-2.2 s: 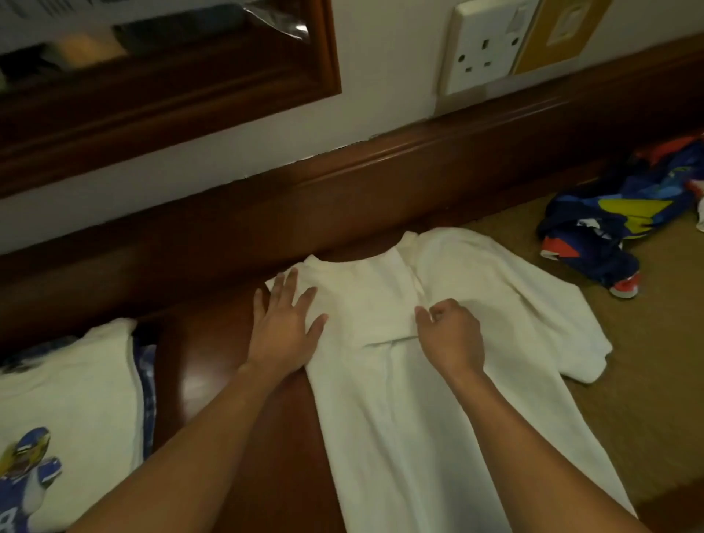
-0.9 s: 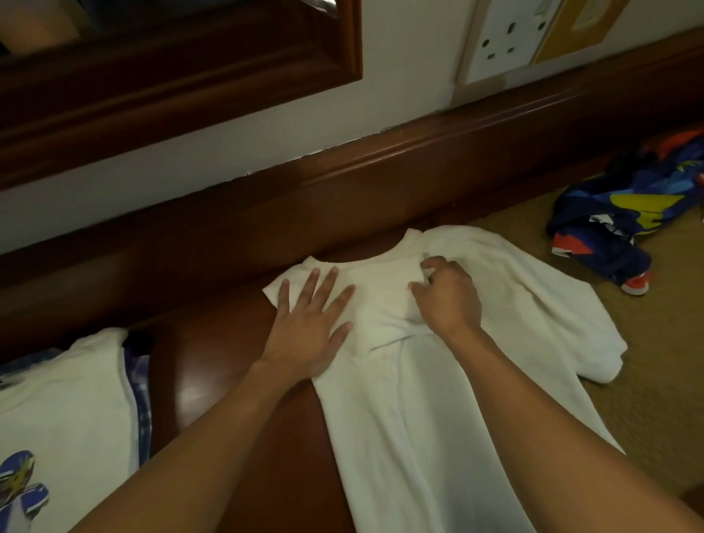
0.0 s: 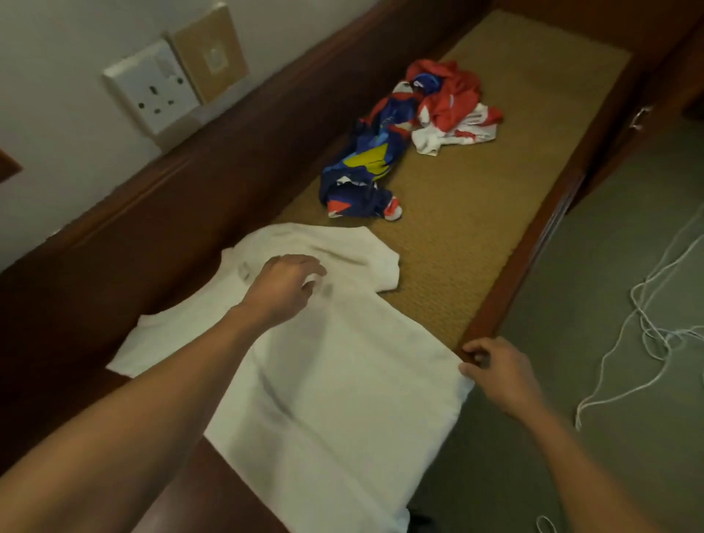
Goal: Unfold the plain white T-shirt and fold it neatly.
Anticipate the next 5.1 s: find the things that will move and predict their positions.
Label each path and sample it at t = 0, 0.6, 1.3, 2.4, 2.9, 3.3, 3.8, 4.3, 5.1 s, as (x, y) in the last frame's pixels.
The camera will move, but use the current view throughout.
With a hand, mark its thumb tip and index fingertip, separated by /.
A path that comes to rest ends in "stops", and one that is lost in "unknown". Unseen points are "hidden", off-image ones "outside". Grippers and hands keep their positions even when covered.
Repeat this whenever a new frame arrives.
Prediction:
plain white T-shirt: (308, 368) (342, 371) (330, 378) (302, 407) (297, 412) (298, 414) (286, 411) (285, 399) (282, 379)
left hand: (314, 283)/(325, 271) (362, 258)/(374, 248) (306, 241)/(305, 223) (211, 332)/(197, 342) (173, 372)/(168, 370) (182, 377)/(151, 362) (188, 378)/(161, 366) (163, 365)/(159, 349) (165, 365)/(160, 366)
right hand: (459, 368)/(461, 351) (466, 379)/(474, 380) (474, 379)/(475, 377) (465, 422)/(469, 422) (434, 468)/(436, 465) (453, 449)/(456, 451) (362, 395)/(357, 379) (267, 266)/(244, 252) (244, 243)/(243, 244)

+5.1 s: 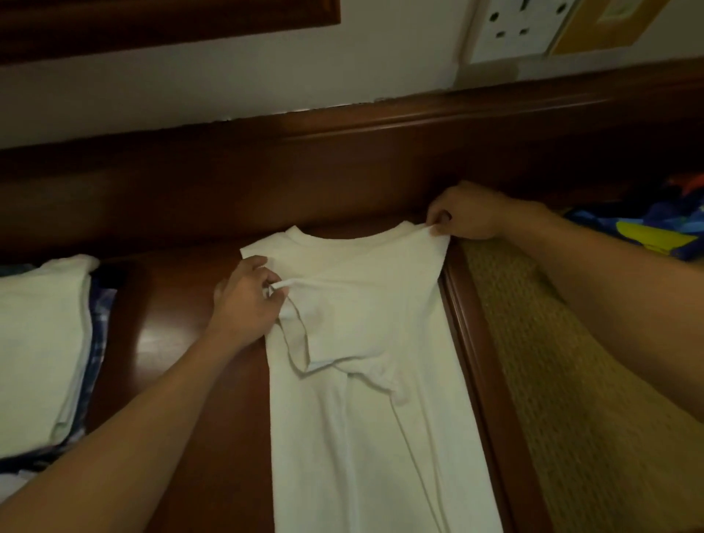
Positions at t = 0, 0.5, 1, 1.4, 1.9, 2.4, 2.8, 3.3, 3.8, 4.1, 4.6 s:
plain white T-shirt: (365, 390) (365, 388) (373, 388) (371, 386) (376, 405) (374, 443) (378, 476) (389, 494) (382, 499) (381, 513) outside
left hand: (283, 287)/(278, 282) (285, 278)/(277, 262) (407, 269)/(424, 244) (409, 264)/(431, 238) (341, 375)/(345, 343) outside outside outside outside outside outside
right hand: (432, 230)/(428, 229) (439, 210)/(444, 210) (450, 319)/(457, 325) (432, 370)/(429, 339) (445, 414)/(450, 387) outside outside outside outside outside outside

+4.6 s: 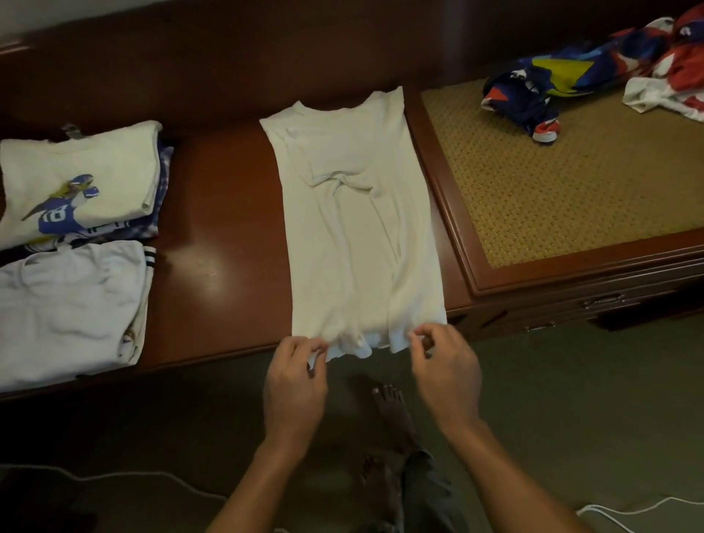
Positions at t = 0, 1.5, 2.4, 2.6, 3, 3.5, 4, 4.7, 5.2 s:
plain white T-shirt: (357, 220) (355, 225) (348, 232) (348, 231) (351, 233) (357, 225) (359, 234) (356, 231) (348, 170)
left hand: (325, 355)/(326, 342) (297, 307)/(293, 305) (326, 382)/(317, 365) (349, 394)/(324, 360) (323, 394)/(312, 368) (320, 380)/(302, 361) (327, 366)/(328, 366) (314, 338)/(319, 354) (307, 216)/(311, 218)
right hand: (410, 337)/(416, 333) (350, 348)/(356, 344) (358, 354)/(351, 353) (360, 350)/(354, 349) (362, 356)/(357, 357) (440, 346)/(441, 343) (422, 346)/(426, 338) (454, 308)/(448, 320) (424, 199)/(429, 195)

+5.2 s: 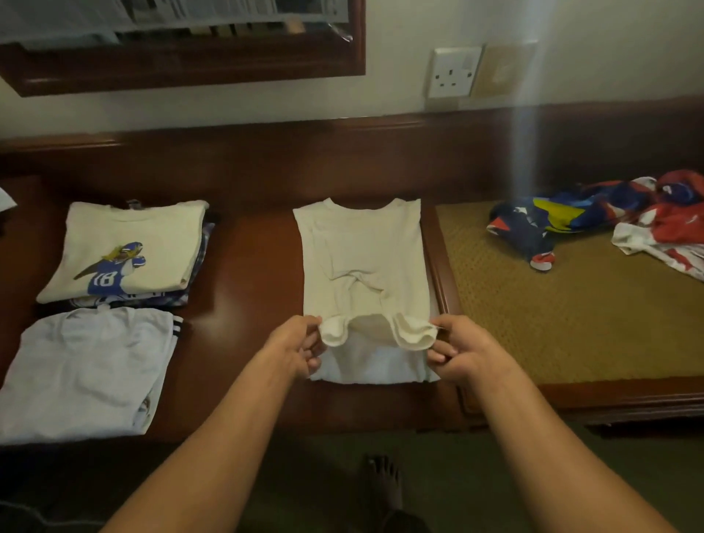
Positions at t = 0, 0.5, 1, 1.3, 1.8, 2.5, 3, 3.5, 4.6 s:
plain white T-shirt: (365, 291) (366, 286) (367, 278) (366, 283) (364, 283) (361, 311) (362, 306) (367, 293) (367, 288)
left hand: (324, 325)/(327, 328) (323, 312)/(316, 311) (314, 313)/(305, 300) (319, 323)/(311, 309) (322, 352)/(319, 338) (300, 373)/(306, 361) (292, 286)/(290, 272) (306, 261)/(296, 260) (315, 281)/(309, 295)
right hand: (427, 326)/(432, 327) (421, 303)/(429, 302) (410, 285)/(414, 278) (417, 300)/(420, 296) (415, 332)/(415, 321) (434, 367)/(425, 358) (435, 282)/(435, 276) (428, 254)/(430, 259) (418, 282)/(426, 297)

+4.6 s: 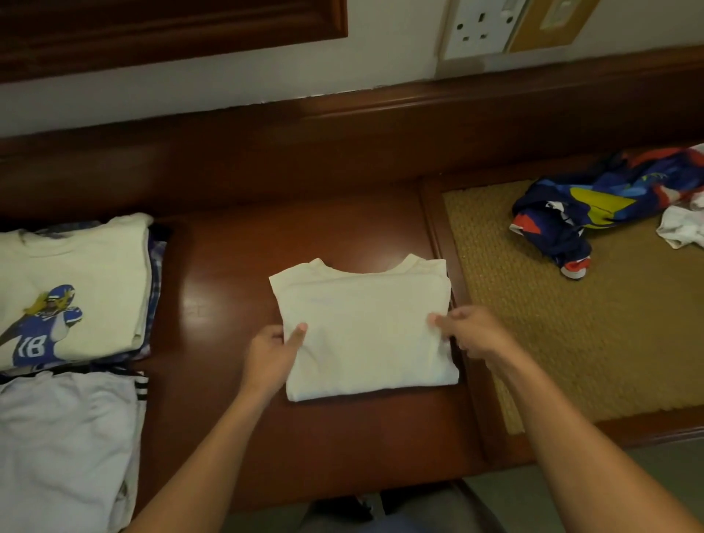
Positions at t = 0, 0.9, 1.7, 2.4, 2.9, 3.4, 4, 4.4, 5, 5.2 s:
plain white T-shirt: (368, 327) (364, 355) (356, 328) (353, 345) (359, 358) (352, 356) (335, 446) (322, 429) (327, 397) (326, 396)
left hand: (304, 324)/(298, 338) (302, 369)/(288, 333) (336, 337)/(318, 303) (321, 379)/(328, 376) (286, 393)/(317, 373) (256, 400)/(290, 369) (242, 413)/(256, 410) (245, 360)/(252, 357) (254, 328)/(243, 307) (264, 346)/(231, 338)
right hand: (431, 317)/(441, 334) (440, 354)/(451, 323) (406, 332)/(419, 302) (397, 325)/(384, 293) (440, 366)/(419, 332) (426, 414)/(412, 390) (442, 410)/(427, 403) (401, 342)/(405, 351) (412, 325)/(416, 324) (385, 349)/(398, 310)

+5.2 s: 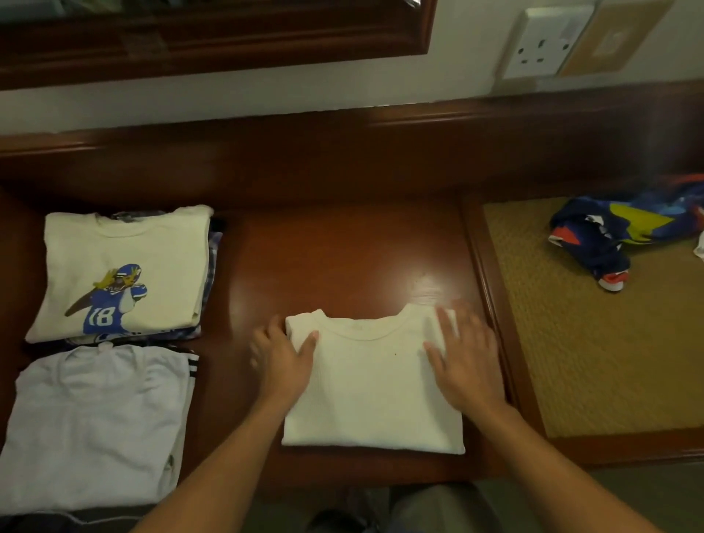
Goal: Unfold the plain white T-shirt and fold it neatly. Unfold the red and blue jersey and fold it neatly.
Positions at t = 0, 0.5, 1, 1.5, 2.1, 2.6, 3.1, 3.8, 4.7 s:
plain white T-shirt: (374, 381) (374, 383) (344, 369) (156, 427) (112, 427) (100, 424) (106, 418) stops
left hand: (312, 332)/(279, 324) (331, 347)/(318, 337) (271, 338)/(269, 319) (35, 435)/(29, 400) outside (40, 444)/(3, 395) (54, 468)/(4, 430) (54, 482)/(21, 432) (483, 470)/(472, 382)
right hand: (429, 344)/(442, 307) (420, 359)/(435, 357) (397, 342)/(410, 322) (185, 412)/(214, 376) (134, 429)/(156, 404) (98, 422)/(123, 361) (83, 464)/(90, 409) (80, 480)/(90, 421) outside

